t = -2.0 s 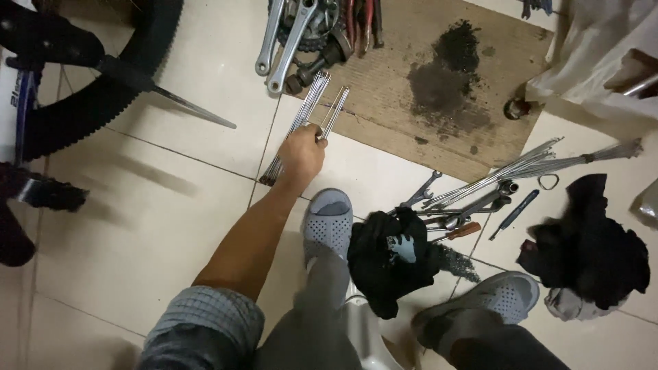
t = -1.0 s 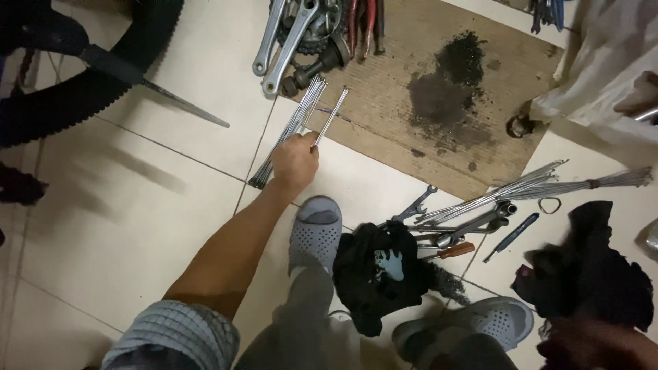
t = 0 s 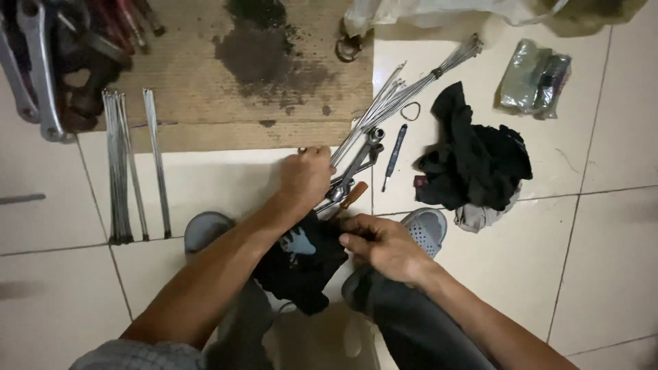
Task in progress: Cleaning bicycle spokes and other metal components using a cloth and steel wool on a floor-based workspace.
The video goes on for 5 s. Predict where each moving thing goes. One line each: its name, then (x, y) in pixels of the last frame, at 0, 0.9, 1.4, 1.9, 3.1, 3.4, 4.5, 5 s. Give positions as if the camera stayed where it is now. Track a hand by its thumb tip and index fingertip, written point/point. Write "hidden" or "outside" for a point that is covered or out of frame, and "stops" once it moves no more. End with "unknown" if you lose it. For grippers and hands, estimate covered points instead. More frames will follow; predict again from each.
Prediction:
gray steel wool pad: (344, 236) (351, 232) (350, 232) (348, 228) (525, 117) (513, 170) hidden (527, 312)
left hand: (331, 171)/(322, 164) (330, 167)/(324, 165) (332, 170)/(333, 161) (328, 174)/(330, 168) outside/(212, 316) unknown
right hand: (340, 235)/(341, 230) (347, 235)/(345, 233) (347, 234)/(348, 233) (375, 250)/(366, 217) outside unknown

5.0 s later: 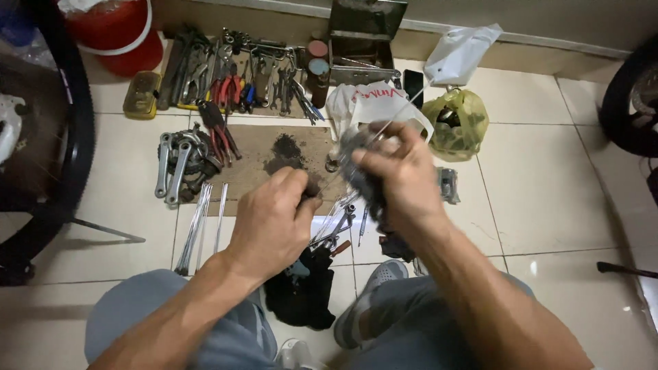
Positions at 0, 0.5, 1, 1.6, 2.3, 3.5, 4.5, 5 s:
single silver bicycle spoke: (368, 142) (368, 143) (354, 159) (346, 160) (326, 162) (293, 167) (288, 173) (290, 163)
gray steel wool pad: (362, 173) (361, 171) (413, 134) (410, 129) (363, 152) (397, 126) (372, 167) (378, 148)
left hand: (313, 200)/(313, 202) (305, 204)/(303, 204) (290, 219)/(294, 220) (282, 222)/(292, 219) (309, 179)/(310, 175) (287, 170)/(292, 171) (283, 176)/(285, 177) (291, 168)/(295, 169)
right hand: (354, 155)/(374, 125) (351, 153)/(369, 124) (409, 106)/(425, 90) (401, 107)/(417, 87) (353, 135)/(374, 107) (395, 99)/(400, 84) (366, 132)/(360, 142) (381, 116)/(372, 116)

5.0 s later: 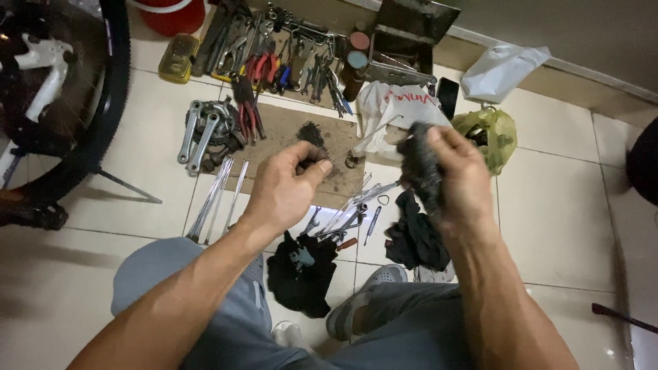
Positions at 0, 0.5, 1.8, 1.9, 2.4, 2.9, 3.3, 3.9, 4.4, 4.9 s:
single silver bicycle spoke: (329, 162) (332, 166) (327, 164) (328, 165) (330, 163) (330, 165) (333, 164) (334, 164) (332, 161) (307, 155)
gray steel wool pad: (419, 164) (403, 163) (362, 163) (358, 162) (392, 154) (374, 160) (413, 154) (399, 153) (387, 160) (396, 149)
left hand: (329, 167)/(331, 168) (329, 170)/(334, 170) (322, 166)/(330, 168) (324, 166)/(331, 167) (328, 164)/(335, 164) (331, 162)/(335, 163) (333, 164)/(337, 165) (336, 162)/(339, 164) (332, 163)/(335, 163) (324, 146)/(317, 153)
right hand: (431, 135)/(419, 131) (401, 129)/(405, 119) (361, 148)/(360, 138) (361, 148)/(361, 139) (388, 132)/(391, 119) (374, 144)/(377, 131) (399, 138)/(412, 109) (383, 131)/(391, 112) (377, 135)/(390, 109) (379, 142)/(396, 116)

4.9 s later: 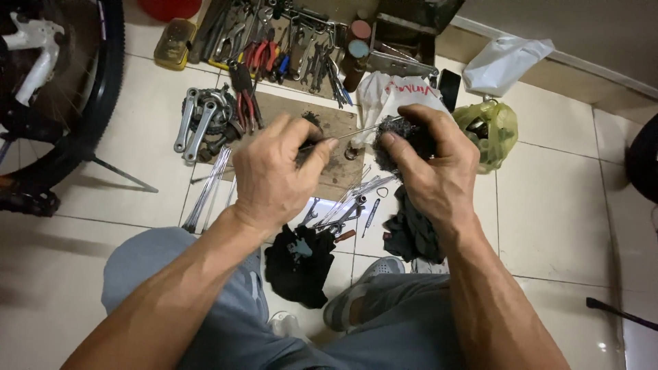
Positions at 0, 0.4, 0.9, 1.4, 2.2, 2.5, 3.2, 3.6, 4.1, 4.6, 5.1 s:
single silver bicycle spoke: (308, 146) (292, 144) (289, 141) (333, 112) (324, 63) (342, 69) (416, 63) (441, 93) (428, 132) (423, 132) (419, 126)
gray steel wool pad: (400, 142) (393, 146) (387, 150) (407, 143) (399, 206) (381, 201) (394, 151) (405, 152) (468, 134) (474, 137) (393, 168)
left hand: (327, 137)/(319, 144) (328, 135)/(310, 142) (325, 138)/(305, 144) (324, 128)/(308, 105) (341, 123)/(356, 115) (342, 123)/(362, 117) (359, 150)/(379, 148) (362, 157)/(376, 142) (360, 167)/(379, 157) (352, 165)/(369, 157) (353, 164)/(365, 144)
right hand: (383, 134)/(401, 107) (377, 138)/(395, 127) (376, 139)/(399, 140) (397, 131)/(410, 125) (373, 199)/(363, 183) (360, 199)/(352, 186) (389, 134)/(401, 106) (407, 118)/(421, 99) (493, 88)/(484, 88) (495, 87)/(480, 91) (399, 131)/(397, 128)

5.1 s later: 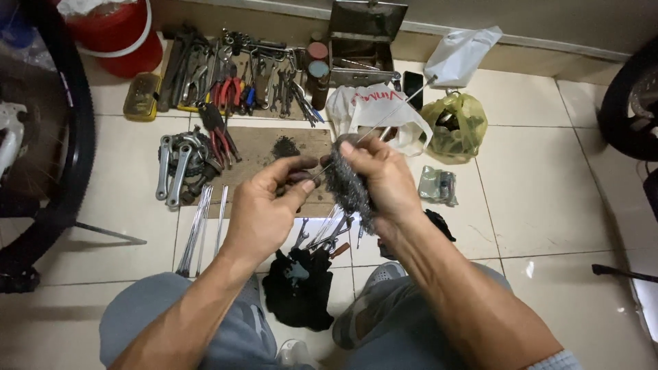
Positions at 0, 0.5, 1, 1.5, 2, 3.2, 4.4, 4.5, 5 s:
single silver bicycle spoke: (363, 139) (354, 150) (348, 151) (347, 147) (345, 144) (333, 146) (330, 140) (339, 142) (348, 145)
gray steel wool pad: (349, 182) (409, 141) (390, 148) (342, 186) (400, 141) (398, 137) (378, 139) (383, 135) (411, 135)
left hand: (307, 186)/(316, 165) (306, 192)/(306, 162) (305, 190)/(313, 171) (307, 186)/(313, 170) (299, 186)/(305, 171) (289, 179)/(295, 167) (291, 178)/(294, 164) (295, 180)/(298, 168) (297, 187)/(302, 173)
right hand: (343, 148)/(347, 143) (413, 98)/(411, 98) (387, 110)/(388, 108) (337, 147)/(344, 138) (401, 99)/(404, 99) (397, 101)/(400, 98) (381, 108)/(381, 97) (389, 101)/(391, 90) (414, 93)/(417, 87)

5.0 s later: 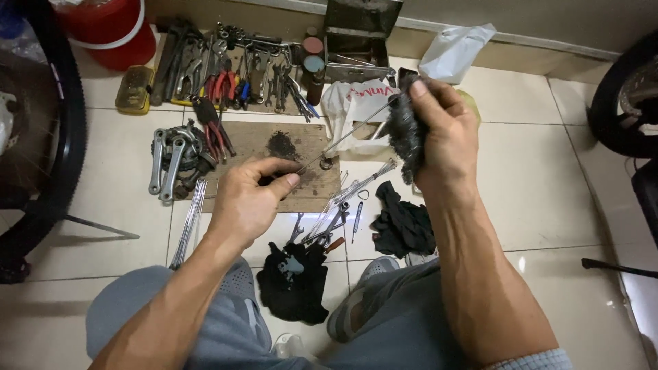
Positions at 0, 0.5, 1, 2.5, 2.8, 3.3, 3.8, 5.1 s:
single silver bicycle spoke: (344, 138) (341, 136) (325, 141) (300, 145) (321, 138) (317, 142) (309, 149) (275, 163)
gray steel wool pad: (407, 127) (414, 129) (355, 168) (406, 143) (312, 213) (390, 151) (411, 147) hidden
left hand: (293, 180)/(298, 166) (295, 182)/(300, 166) (285, 180)/(291, 163) (265, 172)/(274, 162) (281, 172)/(292, 165) (274, 174)/(283, 168) (256, 172)/(263, 160) (271, 172)/(278, 168)
right hand: (409, 84)/(413, 79) (414, 101)/(412, 79) (345, 155)/(345, 139) (399, 110)/(401, 105) (309, 186)/(301, 185) (383, 118)/(384, 111) (407, 111)/(408, 111) (333, 244)/(344, 237)

